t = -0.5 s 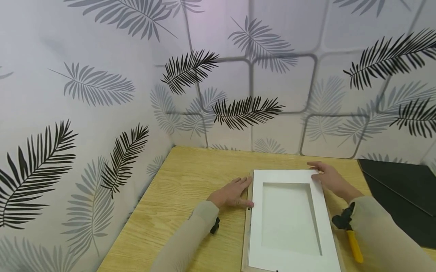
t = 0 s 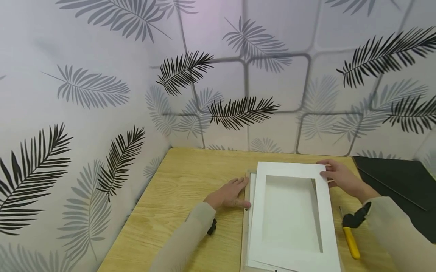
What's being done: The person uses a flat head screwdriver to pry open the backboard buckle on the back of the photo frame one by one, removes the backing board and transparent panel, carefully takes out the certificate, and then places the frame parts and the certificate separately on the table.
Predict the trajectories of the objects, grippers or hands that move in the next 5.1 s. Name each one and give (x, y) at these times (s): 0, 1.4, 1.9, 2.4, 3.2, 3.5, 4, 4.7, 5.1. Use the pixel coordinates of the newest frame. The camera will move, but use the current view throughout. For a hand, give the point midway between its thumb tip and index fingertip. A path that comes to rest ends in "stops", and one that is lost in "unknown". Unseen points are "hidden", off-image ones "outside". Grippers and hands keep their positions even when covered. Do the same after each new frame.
white mat border: (291, 212) (346, 171) (355, 174) (365, 176) (354, 177) (345, 175) (336, 175) (330, 174) (317, 177)
wooden photo frame: (287, 226) (287, 226) (287, 226) (281, 228) (282, 223) (280, 223) (280, 226) (280, 230) (275, 232)
white certificate sheet: (287, 223) (287, 223) (287, 223) (282, 227) (282, 222) (280, 222) (280, 226) (280, 230) (274, 234)
yellow-handled screwdriver: (349, 236) (349, 236) (349, 236) (349, 236) (349, 236) (349, 236) (350, 235) (356, 224) (355, 224)
left hand: (248, 187) (242, 193) (242, 192) (242, 194) (235, 204) (232, 188) (230, 192) (231, 192) (228, 203)
right hand: (311, 165) (393, 184) unknown

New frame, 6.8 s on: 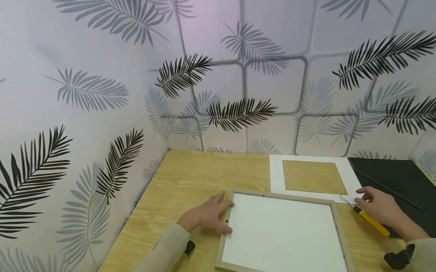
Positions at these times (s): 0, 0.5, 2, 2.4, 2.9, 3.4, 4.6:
white certificate sheet: (283, 232) (284, 232) (265, 220) (237, 197) (223, 188) (215, 179) (218, 171)
yellow-handled screwdriver: (366, 217) (341, 200) stops
left hand: (234, 210) (239, 202) (227, 182) (202, 173) (192, 168) (187, 168) (212, 179)
right hand: (345, 192) (328, 204) stops

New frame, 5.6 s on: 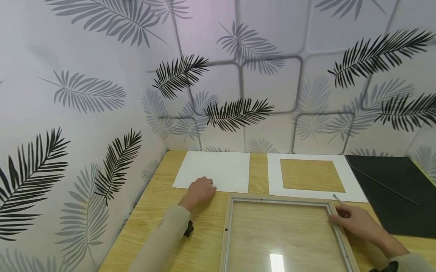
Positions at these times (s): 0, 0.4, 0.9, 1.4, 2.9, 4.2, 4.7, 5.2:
transparent panel: (285, 236) (286, 237) (286, 231) (285, 229) (283, 227) (283, 226) (281, 225) (264, 225)
left hand: (215, 185) (227, 201) (236, 190) (233, 188) (235, 188) (234, 192) (239, 184) (225, 178)
right hand: (323, 206) (321, 207) (323, 201) (323, 200) (321, 199) (322, 194) stops

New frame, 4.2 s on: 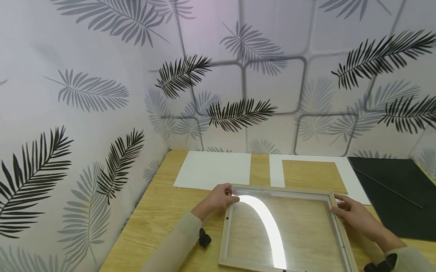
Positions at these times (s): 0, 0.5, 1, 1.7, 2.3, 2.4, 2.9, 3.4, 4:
wooden photo frame: (285, 229) (286, 229) (287, 229) (292, 230) (297, 229) (297, 230) (297, 230) (294, 232) (290, 235)
transparent panel: (285, 227) (283, 226) (266, 226) (216, 229) (203, 229) (201, 229) (198, 230) stops
left hand: (236, 193) (241, 184) (226, 178) (181, 183) (174, 187) (172, 188) (169, 190) (185, 191) (202, 195)
right hand: (324, 195) (324, 196) (325, 196) (330, 198) (334, 199) (334, 199) (335, 201) (332, 202) (329, 204)

